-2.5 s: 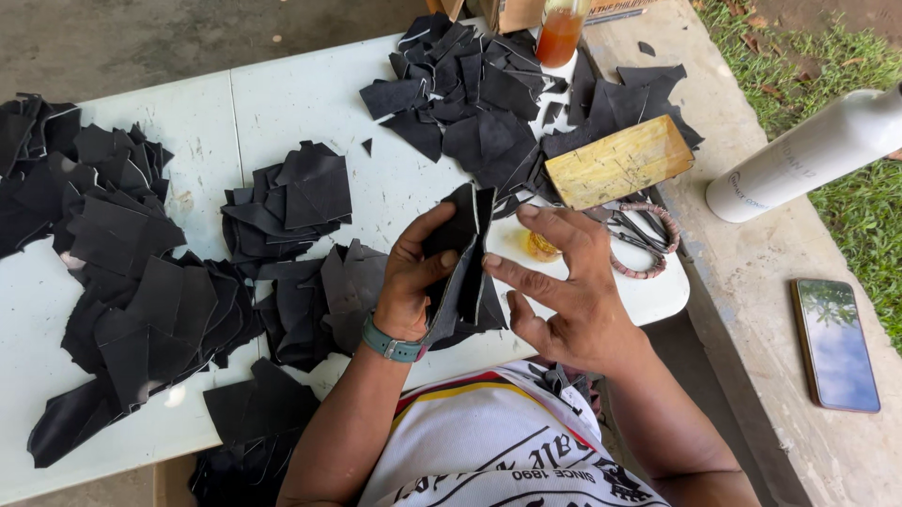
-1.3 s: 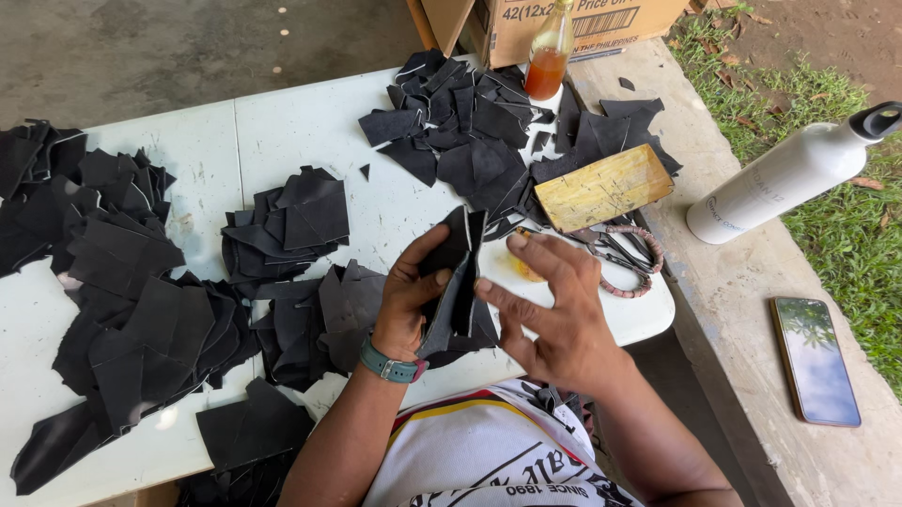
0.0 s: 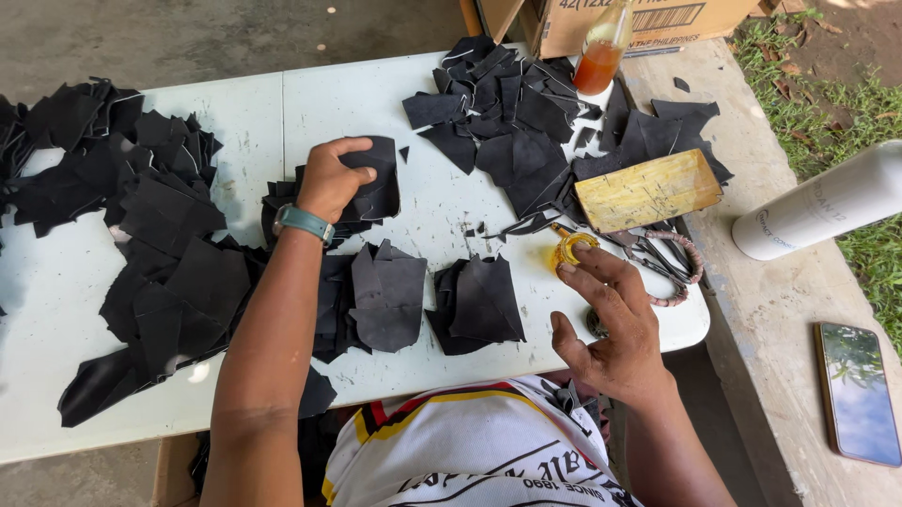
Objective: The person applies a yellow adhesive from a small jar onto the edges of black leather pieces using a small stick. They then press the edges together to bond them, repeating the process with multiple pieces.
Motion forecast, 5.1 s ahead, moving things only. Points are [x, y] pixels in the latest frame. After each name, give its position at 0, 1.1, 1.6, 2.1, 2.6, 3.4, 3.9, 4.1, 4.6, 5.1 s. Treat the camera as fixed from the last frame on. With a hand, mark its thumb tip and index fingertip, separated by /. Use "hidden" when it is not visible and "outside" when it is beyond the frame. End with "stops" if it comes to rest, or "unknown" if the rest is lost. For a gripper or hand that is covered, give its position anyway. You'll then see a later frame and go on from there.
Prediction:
black leather piece: [524, 166] [524, 166] [541, 160] [543, 165] [561, 200] [505, 225] [505, 223] [481, 225] [499, 240] [518, 252]
left hand: [374, 174]/[372, 145] [535, 201]/[516, 154] [518, 181]/[512, 163] [522, 163]/[507, 158] [523, 262]/[533, 214] [487, 233]/[477, 209] [493, 253]/[488, 218] [464, 260]/[460, 215] [472, 275]/[475, 227] [483, 285]/[493, 237]
right hand: [556, 314]/[564, 270] [611, 301]/[639, 252] [600, 295]/[632, 241] [598, 293]/[644, 233] [570, 226]/[633, 167] [534, 256]/[586, 190] [536, 261]/[574, 196] [579, 273]/[582, 237] [556, 279]/[572, 257] [615, 305]/[608, 259]

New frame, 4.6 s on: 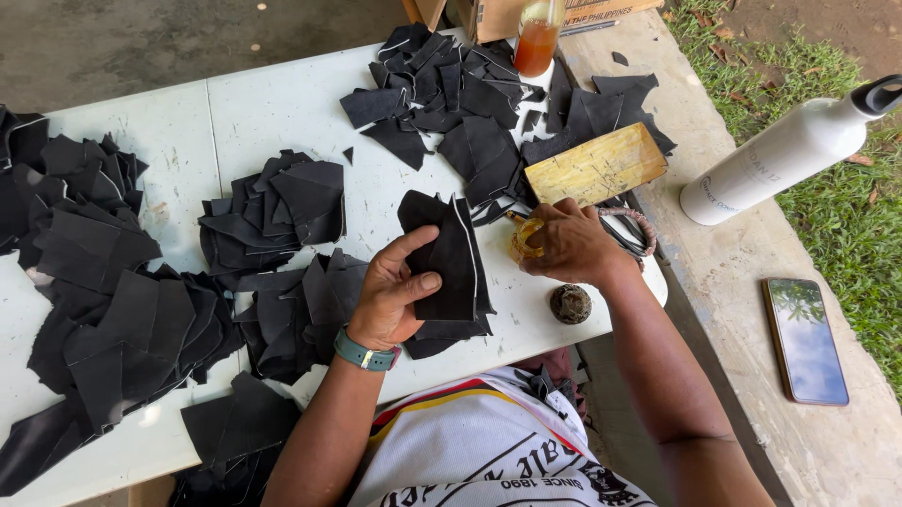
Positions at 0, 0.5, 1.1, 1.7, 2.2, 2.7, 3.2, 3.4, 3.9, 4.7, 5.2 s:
black leather piece: [445, 256] [459, 266] [446, 266] [447, 270] [465, 277] [463, 279] [449, 278] [460, 289] [455, 286] [457, 278] [447, 269]
left hand: [434, 281]/[433, 231] [447, 291]/[453, 240] [440, 291]/[444, 242] [441, 294]/[443, 244] [459, 301]/[466, 253] [456, 303]/[464, 256] [440, 298]/[443, 246] [447, 311]/[451, 257] [440, 306]/[445, 254] [448, 299]/[451, 252] [439, 288]/[436, 243]
right hand: [523, 273]/[538, 248] [579, 300]/[568, 254] [570, 282]/[560, 227] [567, 295]/[555, 243] [553, 313]/[528, 250] [536, 296]/[511, 249] [536, 339]/[514, 297] [520, 300]/[501, 250] [518, 329]/[495, 298] [521, 294]/[490, 264] [531, 311]/[505, 288]

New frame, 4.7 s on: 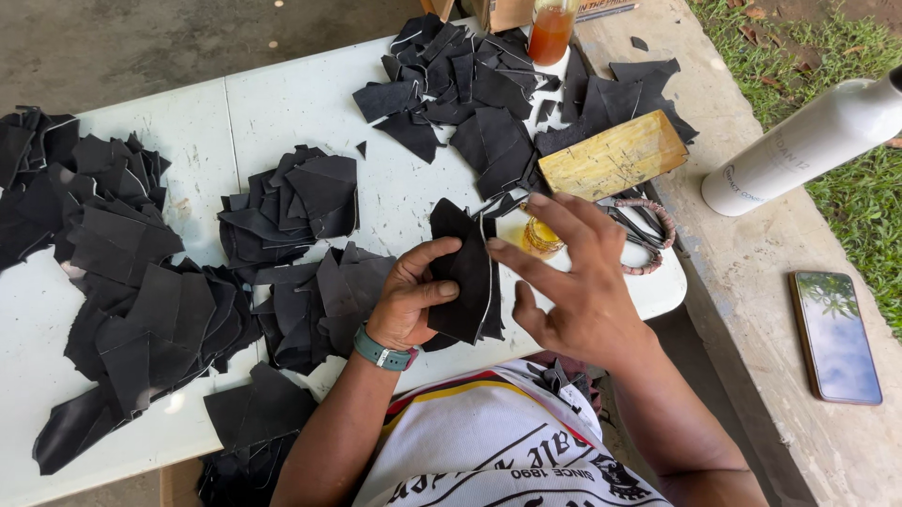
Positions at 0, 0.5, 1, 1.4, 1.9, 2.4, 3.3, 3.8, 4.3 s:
black leather piece: [462, 270] [452, 262] [451, 268] [457, 261] [455, 256] [449, 242] [435, 252] [455, 245] [451, 241]
left hand: [454, 291]/[456, 244] [444, 281]/[441, 235] [440, 284]/[437, 237] [451, 275]/[444, 235] [451, 267]/[434, 241] [446, 252]/[431, 228] [429, 266]/[419, 234] [451, 257]/[442, 225] [449, 252]/[438, 220]
right hand: [524, 286]/[491, 256] [534, 303]/[506, 280] [537, 264]/[541, 239] [562, 310]/[525, 236] [537, 325]/[491, 250] [517, 323]/[484, 272] [550, 266]/[547, 235] [547, 302]/[526, 251] [517, 341]/[490, 317]

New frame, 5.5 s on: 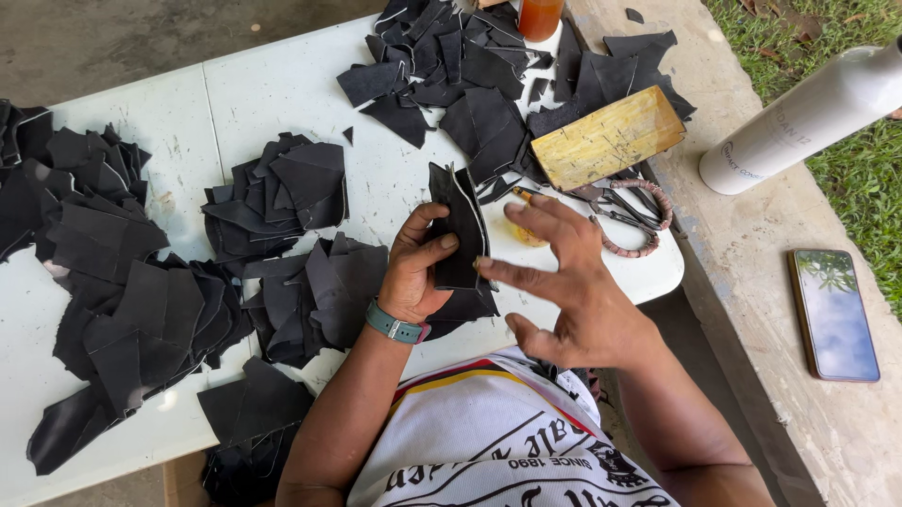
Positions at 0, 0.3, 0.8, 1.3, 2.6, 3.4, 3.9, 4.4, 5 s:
black leather piece: [458, 228] [456, 229] [462, 238] [459, 233] [444, 236] [444, 226] [452, 244] [457, 268] [457, 252]
left hand: [453, 242]/[444, 212] [450, 239]/[444, 211] [452, 246]/[452, 218] [450, 243]/[448, 213] [436, 242]/[428, 213] [438, 233]/[431, 203] [442, 245]/[440, 214] [447, 265]/[451, 235] [447, 255]/[451, 224]
right hand: [520, 325]/[490, 276] [513, 328]/[487, 289] [509, 294]/[490, 254] [507, 326]/[482, 272] [539, 259]/[536, 215] [506, 351]/[482, 314] [500, 285]/[481, 247] [519, 240]/[503, 191] [523, 266]/[476, 240]

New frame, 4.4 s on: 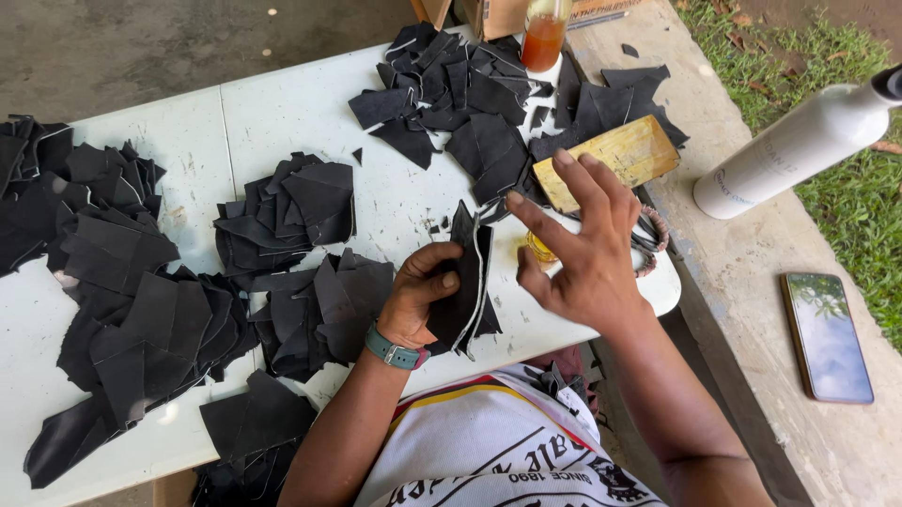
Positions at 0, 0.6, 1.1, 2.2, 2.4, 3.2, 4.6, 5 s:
black leather piece: [462, 279] [460, 263] [345, 205] [374, 200] [348, 176] [350, 196] stops
black leather piece: [490, 154] [490, 154] [490, 154] [490, 154] [490, 154] [491, 143] [475, 150] [464, 141]
left hand: [453, 277]/[457, 247] [452, 266]/[457, 237] [359, 213]/[352, 181] [387, 212]/[388, 175] [355, 188]/[359, 161] [509, 198]/[505, 156] [497, 193]/[474, 157] [451, 143]/[451, 128]
right hand: [523, 252]/[508, 205] [526, 276]/[482, 251] [541, 325]/[543, 283] [556, 292]/[591, 233] [549, 295]/[584, 237] [571, 293]/[603, 237] [572, 292]/[599, 234] [557, 278]/[615, 206]

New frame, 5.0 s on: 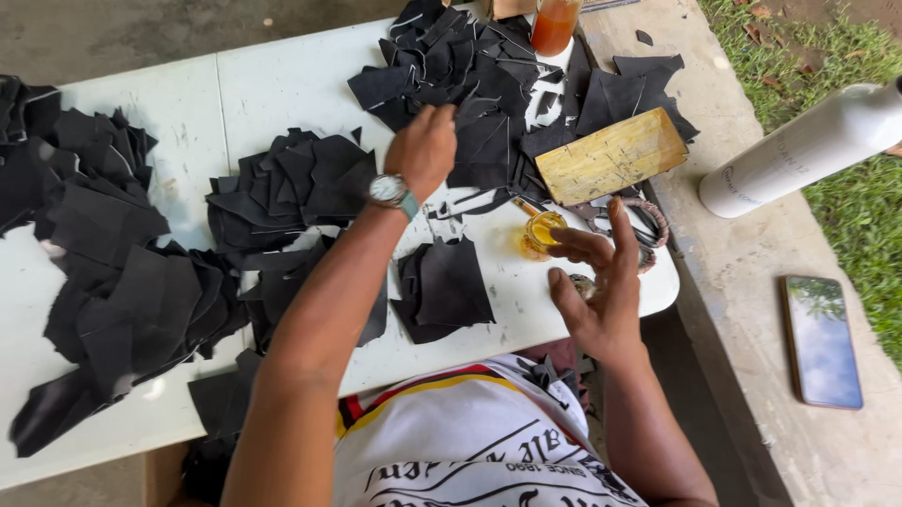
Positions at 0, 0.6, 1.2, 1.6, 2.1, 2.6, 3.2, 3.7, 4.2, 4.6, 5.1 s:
black leather piece: [465, 130] [477, 222] [464, 233] [474, 245] [506, 278] [443, 244] [459, 244] [450, 260] [453, 262] [451, 261] [477, 275]
left hand: [451, 131]/[452, 116] [459, 250]/[427, 194] [465, 228]/[455, 188] [478, 250]/[435, 179] [506, 301]/[529, 272] [439, 260]/[430, 217] [452, 261]/[441, 222] [442, 276]/[437, 222] [439, 278]/[442, 237] [444, 269]/[442, 238] [464, 285]/[473, 236]
right hand: [553, 275]/[615, 205] [507, 241]/[574, 158] [508, 253]/[546, 175] [512, 245]/[559, 164] [562, 239]/[580, 162] [544, 275]/[570, 206] [501, 307]/[545, 238] [553, 269]/[554, 233] [545, 260]/[542, 237] [555, 265]/[549, 226] [547, 309]/[518, 238]

